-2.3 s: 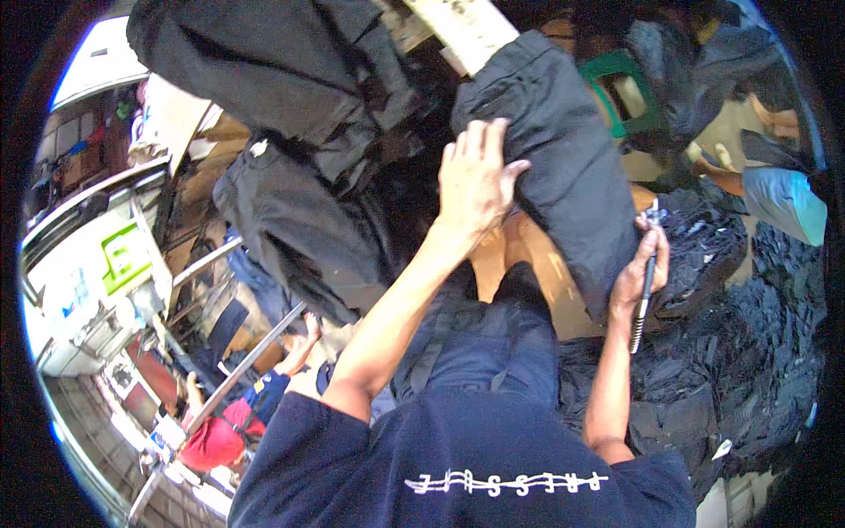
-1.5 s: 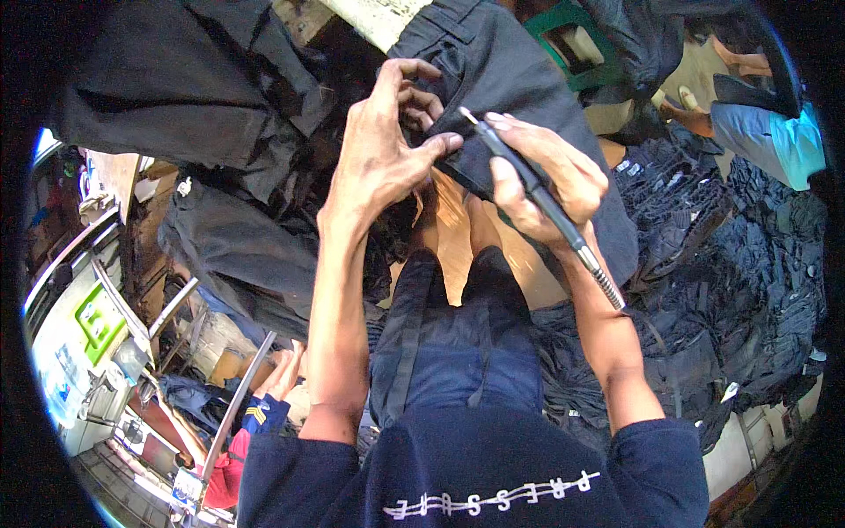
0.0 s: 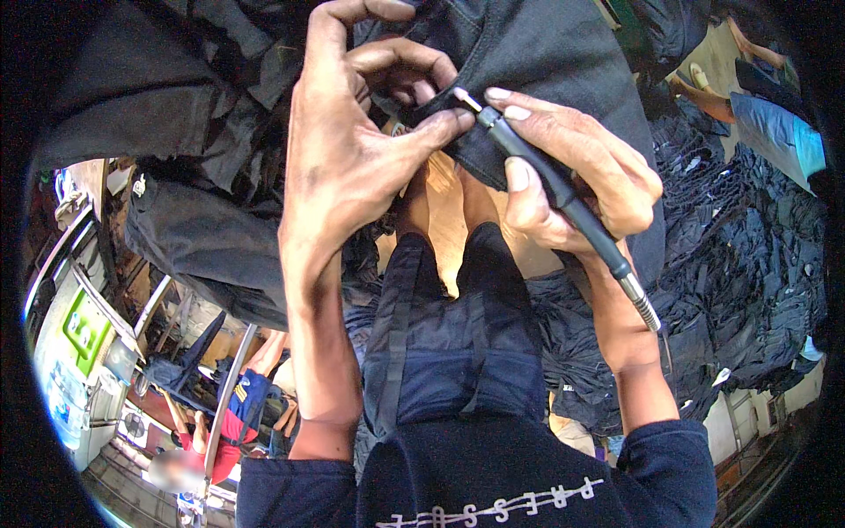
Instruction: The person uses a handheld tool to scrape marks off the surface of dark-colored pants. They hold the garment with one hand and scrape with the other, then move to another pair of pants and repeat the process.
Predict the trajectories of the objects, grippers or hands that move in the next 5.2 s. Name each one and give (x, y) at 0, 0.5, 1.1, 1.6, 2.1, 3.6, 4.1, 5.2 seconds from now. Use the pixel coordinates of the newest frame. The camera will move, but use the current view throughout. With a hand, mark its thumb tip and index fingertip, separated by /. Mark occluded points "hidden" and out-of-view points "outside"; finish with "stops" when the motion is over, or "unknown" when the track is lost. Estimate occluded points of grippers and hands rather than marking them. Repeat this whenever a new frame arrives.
handheld rotary grinding tool: (560, 195) (567, 184) (577, 169) (582, 159) (589, 154) (643, 264) (630, 176) (604, 304)
black pants: (541, 73) (546, 67) (545, 55) (547, 47) (551, 40) (520, 80) (527, 78) (533, 157)
left hand: (461, 119)/(400, 9) (469, 123)/(394, 14) (469, 126)/(382, 16) (468, 127)/(382, 24) (469, 133)/(410, 37) (498, 143)/(447, 124) (588, 201)/(529, 150) (538, 223)/(517, 210)
right hand: (518, 148)/(520, 109) (524, 141)/(527, 102) (535, 132)/(542, 90) (549, 123)/(550, 87) (548, 111)/(553, 74) (613, 235)/(652, 221) (587, 139)/(625, 100) (591, 273)/(592, 258)

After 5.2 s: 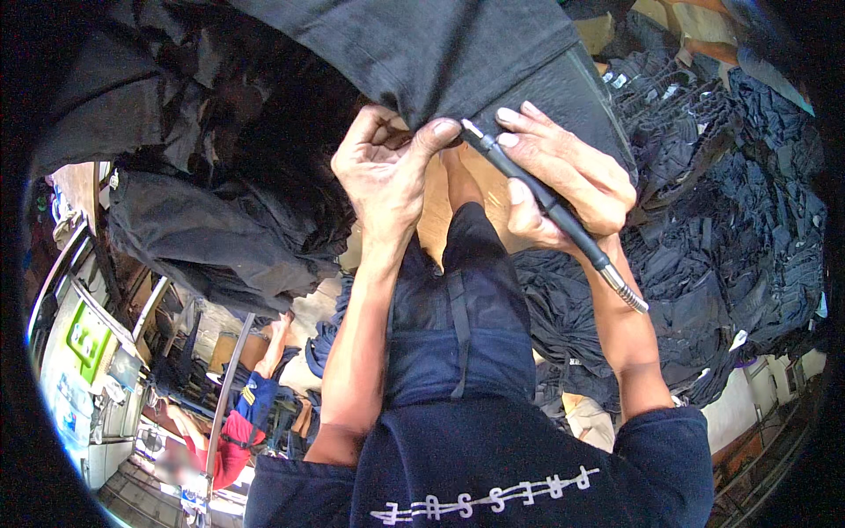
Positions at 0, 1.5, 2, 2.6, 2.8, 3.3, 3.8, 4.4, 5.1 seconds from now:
handheld rotary grinding tool: (548, 205) (565, 179) (556, 190) (589, 169) (556, 188) (565, 178) (581, 168) (592, 169) (589, 160)
left hand: (448, 125)/(419, 114) (452, 122)/(416, 128) (447, 125)/(422, 117) (432, 119)/(419, 120) (433, 120)/(421, 120) (430, 118)/(416, 123) (425, 119)/(416, 119) (425, 129)/(414, 132) (427, 118)/(415, 122)
right hand: (522, 168)/(510, 141) (551, 144)/(545, 111) (540, 157)/(530, 121) (570, 137)/(567, 105) (536, 161)/(527, 130) (545, 153)/(541, 122) (557, 141)/(564, 96) (576, 138)/(579, 104) (569, 130)/(572, 101)

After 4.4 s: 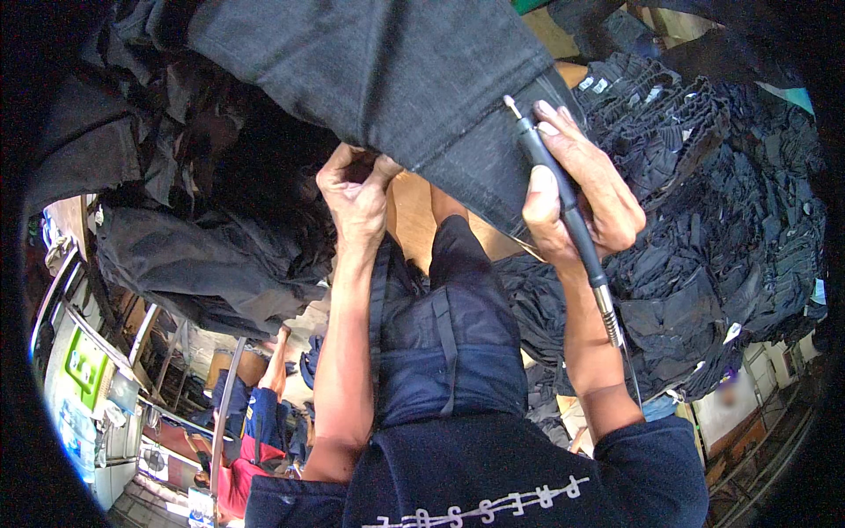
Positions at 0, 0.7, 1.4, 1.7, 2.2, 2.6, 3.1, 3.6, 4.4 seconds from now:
handheld rotary grinding tool: (564, 195) (561, 185) (535, 206) (522, 219) (575, 185) (572, 111) (607, 253) (586, 325) (670, 330)
black pants: (396, 77) (396, 72) (400, 75) (398, 76) (359, 36) outside (504, 134) (574, 221) outside
left hand: (395, 152)/(384, 155) (397, 140)/(385, 145) (402, 146)/(388, 146) (403, 144)/(390, 139) (394, 151)/(382, 150) unknown
right hand: (547, 163)/(549, 125) (539, 153)/(542, 122) (513, 177)/(506, 145) (498, 188)/(486, 158) (568, 150)/(571, 116) (537, 60)/(569, 47) (617, 236)/(626, 232) (601, 301)/(609, 302) (675, 293)/(684, 277)

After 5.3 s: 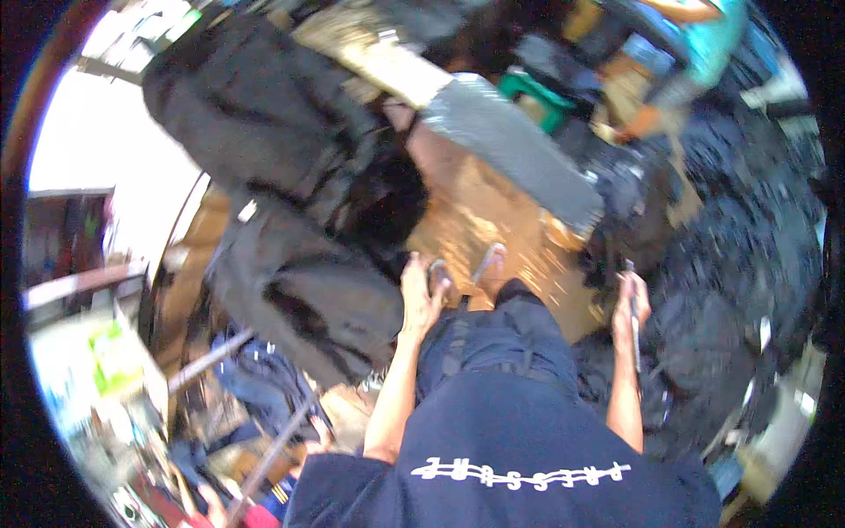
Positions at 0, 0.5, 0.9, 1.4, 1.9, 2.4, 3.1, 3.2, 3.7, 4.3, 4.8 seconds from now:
handheld rotary grinding tool: (634, 314) (648, 213) (645, 213) (656, 223) (628, 273) (526, 194) (620, 260) (638, 245) (571, 164) (582, 164) (525, 141)
black pants with elastic waistband: (634, 211) (634, 211) (639, 219) (637, 220) (624, 243) (552, 205) (515, 174) (518, 162) (501, 163) (505, 168) (515, 151)
left hand: (446, 281)/(423, 253) (489, 213)/(493, 193) (612, 175)/(618, 161) (629, 176)/(639, 157) (609, 203)/(624, 200) (468, 89)/(476, 83) (451, 131)/(448, 127) (450, 122)/(444, 116) (492, 142)/(486, 105) (499, 134)/(492, 105) (494, 139)/(488, 102)
right hand: (628, 277)/(626, 273) (643, 191)/(660, 198) (639, 198)/(652, 199) (652, 213)/(664, 212) (618, 262)/(635, 253) (513, 189)/(530, 173) (610, 228)/(614, 224) (632, 211)/(633, 208) (539, 156)/(558, 144) (554, 144)/(565, 140) (513, 135)/(516, 122)

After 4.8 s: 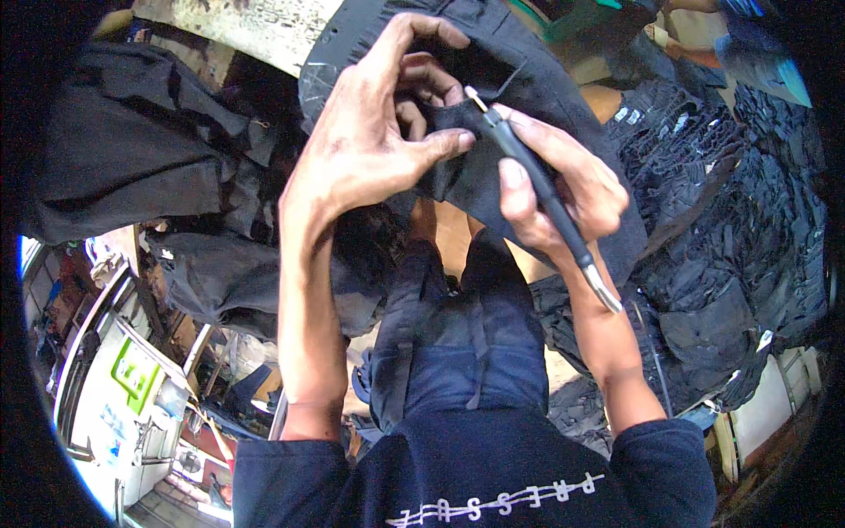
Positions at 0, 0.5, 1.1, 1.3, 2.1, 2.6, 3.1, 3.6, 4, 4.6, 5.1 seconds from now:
handheld rotary grinding tool: (539, 182) (527, 195) (536, 197) (537, 197) (551, 196) (558, 191) (570, 184) (574, 182) (576, 182) (581, 171) (592, 184)
black pants with elastic waistband: (522, 119) (509, 102) (523, 107) (527, 109) (532, 113) (529, 114) (537, 113) (533, 115) (526, 120) (513, 127) (511, 139)
left hand: (466, 143)/(455, 45) (468, 135)/(443, 42) (471, 138)/(439, 36) (466, 139)/(434, 39) (460, 138)/(431, 30) (464, 138)/(433, 29) (467, 141)/(431, 32) (463, 140)/(438, 36) (455, 141)/(442, 40) (455, 140)/(448, 41) (462, 136)/(424, 37)
right hand: (511, 157)/(523, 118) (506, 168)/(509, 133) (509, 167)/(513, 133) (512, 168)/(516, 134) (528, 166)/(533, 133) (535, 163)/(543, 124) (544, 163)/(554, 120) (549, 159)/(557, 121) (552, 149)/(564, 114) (562, 133)/(570, 102) (567, 152)/(573, 119)

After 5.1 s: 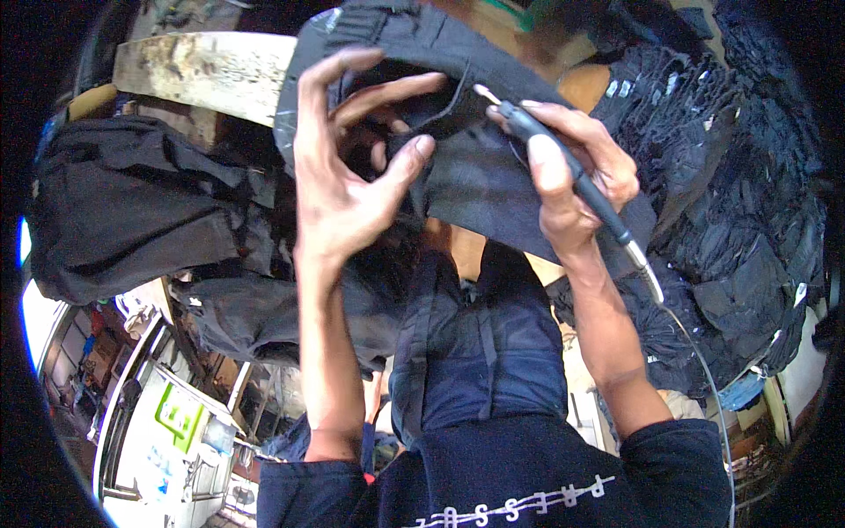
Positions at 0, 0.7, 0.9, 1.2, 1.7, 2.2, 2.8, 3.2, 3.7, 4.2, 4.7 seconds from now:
handheld rotary grinding tool: (570, 172) (561, 126) (480, 50) (533, 187) (512, 155) (518, 157) (532, 164) (534, 157) (616, 156) (530, 86) (640, 183)
black pants with elastic waistband: (475, 145) (450, 132) (402, 118) (414, 124) (417, 139) (417, 148) (425, 149) (435, 143) (448, 136) (362, 105) (450, 130)
left hand: (429, 153)/(366, 68) (327, 86)/(287, 41) (259, 68)/(167, 64) (418, 80)/(239, 31) (393, 66)/(241, 33) (385, 70)/(245, 34) (385, 70)/(249, 32) unknown
right hand: (536, 145)/(537, 109) (490, 92)/(538, 56) (411, 36)/outside (491, 161)/(484, 127) (473, 121)/(456, 96) (487, 127)/(466, 101) (498, 138)/(487, 109) (500, 129)/(488, 100) (578, 122)/(578, 97) (470, 70)/(498, 39) (582, 157)/(603, 133)

